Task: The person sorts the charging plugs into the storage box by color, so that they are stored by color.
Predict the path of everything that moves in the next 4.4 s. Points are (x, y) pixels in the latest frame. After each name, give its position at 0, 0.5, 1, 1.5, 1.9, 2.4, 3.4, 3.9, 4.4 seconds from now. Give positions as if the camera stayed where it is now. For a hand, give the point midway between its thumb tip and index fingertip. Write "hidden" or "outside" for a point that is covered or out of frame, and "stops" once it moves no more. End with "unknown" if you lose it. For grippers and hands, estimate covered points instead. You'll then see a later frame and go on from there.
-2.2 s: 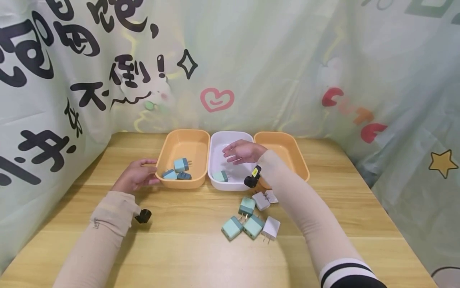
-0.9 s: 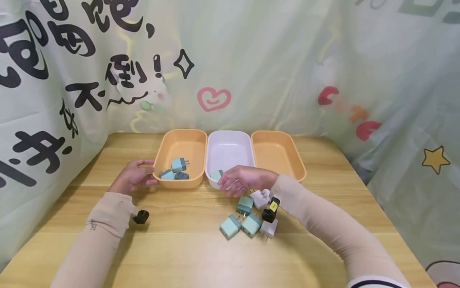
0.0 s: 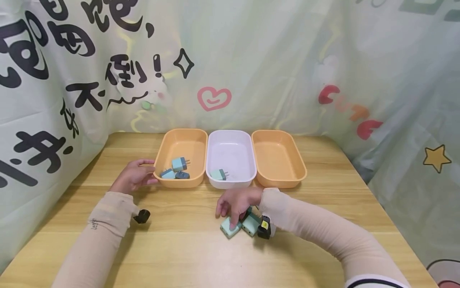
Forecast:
green charging plug: (231, 228) (230, 227) (227, 222) (222, 210) (223, 200) (223, 185) (224, 166) (224, 162) (224, 162)
right hand: (228, 225) (230, 227) (230, 225) (221, 209) (220, 198) (221, 184) (223, 164) (224, 159) (224, 158)

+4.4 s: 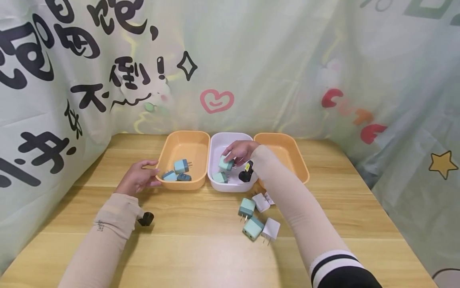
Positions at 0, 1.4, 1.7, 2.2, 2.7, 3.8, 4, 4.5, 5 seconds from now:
right hand: (226, 160) (239, 157) (241, 161) (248, 175) (249, 191) (242, 214) (243, 215) (240, 210) (240, 205)

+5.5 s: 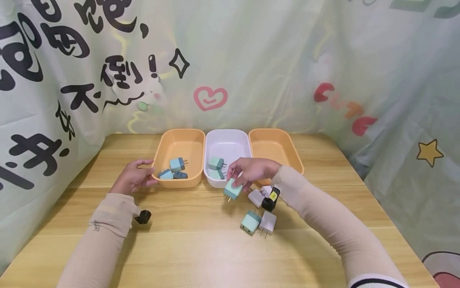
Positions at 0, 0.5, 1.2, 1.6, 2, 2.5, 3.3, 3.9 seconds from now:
green charging plug: (234, 189) (232, 174) (233, 163) (233, 165) (233, 168) stops
right hand: (234, 186) (234, 170) (235, 159) (235, 160) (235, 163) (234, 164) (234, 158) (238, 168)

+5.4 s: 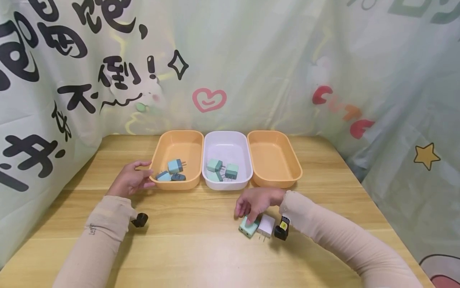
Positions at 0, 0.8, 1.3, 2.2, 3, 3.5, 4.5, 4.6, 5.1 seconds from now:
green charging plug: (249, 226) (248, 226) (243, 214) (238, 188) (229, 168) (227, 161) (224, 157) stops
right hand: (246, 223) (252, 229) (245, 213) (236, 187) (230, 167) (229, 159) (227, 153) stops

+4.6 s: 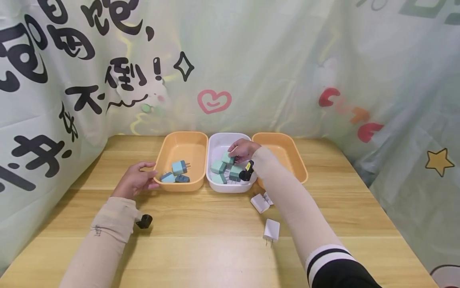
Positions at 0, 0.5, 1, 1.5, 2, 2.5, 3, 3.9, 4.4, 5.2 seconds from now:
right hand: (232, 155) (233, 155) (236, 150) (240, 146) (247, 149) (263, 161) (282, 176) (281, 191) (280, 191) (279, 196)

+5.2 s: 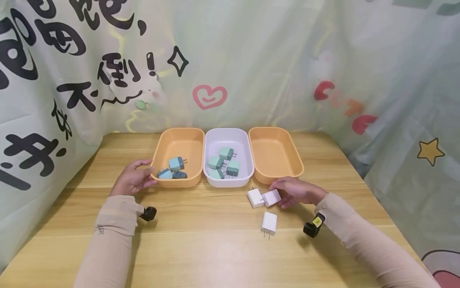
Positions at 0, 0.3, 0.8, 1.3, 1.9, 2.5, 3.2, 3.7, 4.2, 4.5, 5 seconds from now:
white charging plug: (272, 198) (273, 198) (276, 194) (275, 179) (272, 166) (270, 159) (270, 163) stops
right hand: (275, 190) (277, 194) (280, 190) (279, 175) (277, 161) (275, 154) (273, 158) (271, 156) (274, 151) (277, 149) (281, 152)

